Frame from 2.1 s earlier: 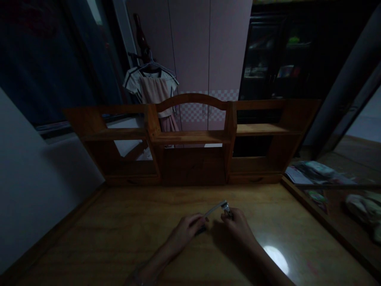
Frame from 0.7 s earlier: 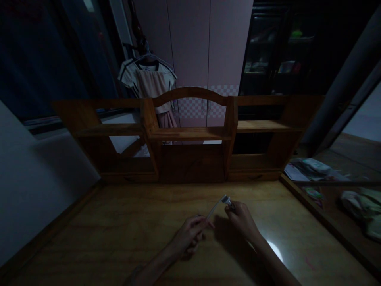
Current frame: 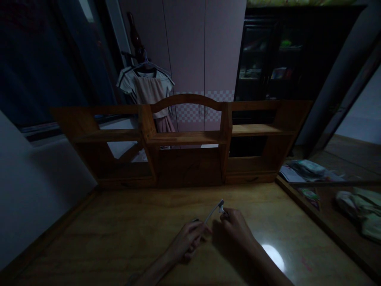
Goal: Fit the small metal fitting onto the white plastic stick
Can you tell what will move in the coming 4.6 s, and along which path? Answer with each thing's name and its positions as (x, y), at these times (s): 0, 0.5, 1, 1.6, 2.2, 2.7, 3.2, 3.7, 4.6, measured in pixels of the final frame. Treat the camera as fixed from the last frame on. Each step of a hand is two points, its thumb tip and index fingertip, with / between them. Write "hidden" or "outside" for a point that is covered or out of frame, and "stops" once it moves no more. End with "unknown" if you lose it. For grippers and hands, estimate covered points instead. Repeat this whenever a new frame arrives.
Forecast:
metal razor handle: (224, 212) (231, 207) (228, 210) stops

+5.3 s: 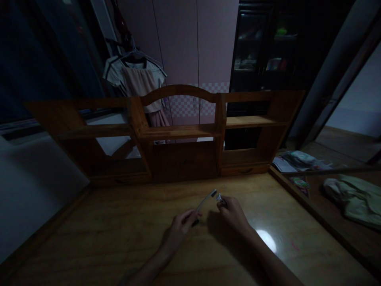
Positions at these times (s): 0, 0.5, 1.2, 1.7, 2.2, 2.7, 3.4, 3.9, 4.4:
white toothbrush with dark bristles: (203, 203) (204, 203) (202, 202) (203, 204) (204, 204) (202, 204) (201, 203) (192, 197) (165, 232)
left hand: (197, 213)/(203, 216) (198, 213)/(203, 216) (197, 213)/(202, 216) (197, 213)/(202, 217) (197, 214)/(202, 217) (197, 213)/(202, 216) (196, 213)/(201, 215) (186, 207)/(191, 210) (159, 236)/(162, 238)

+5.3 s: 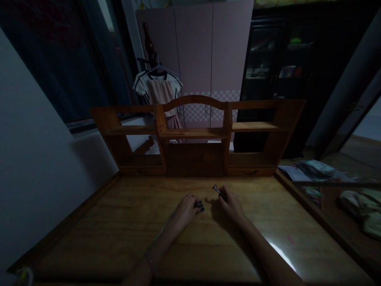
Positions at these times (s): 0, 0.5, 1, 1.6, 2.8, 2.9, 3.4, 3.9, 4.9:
metal razor handle: (221, 194) (220, 194) (220, 193) (220, 193) (211, 199) (211, 199) (211, 198) (210, 199) (211, 202)
small dark razor cartridge: (198, 203) (198, 203) (199, 202) (199, 195) (206, 199) (205, 198) (206, 198) (205, 200) (206, 202)
left hand: (198, 209)/(199, 206) (198, 209)/(197, 204) (197, 208)/(198, 205) (200, 192)/(198, 194) (205, 201)/(208, 194) (205, 201)/(208, 194) (204, 199)/(208, 193) (204, 199)/(209, 194) (206, 202)/(210, 196)
right hand: (222, 197)/(219, 194) (221, 197)/(218, 194) (221, 197)/(218, 194) (219, 196)/(218, 195) (212, 197)/(214, 207) (212, 197)/(214, 207) (211, 198)/(215, 207) (211, 198)/(215, 208) (211, 204)/(214, 212)

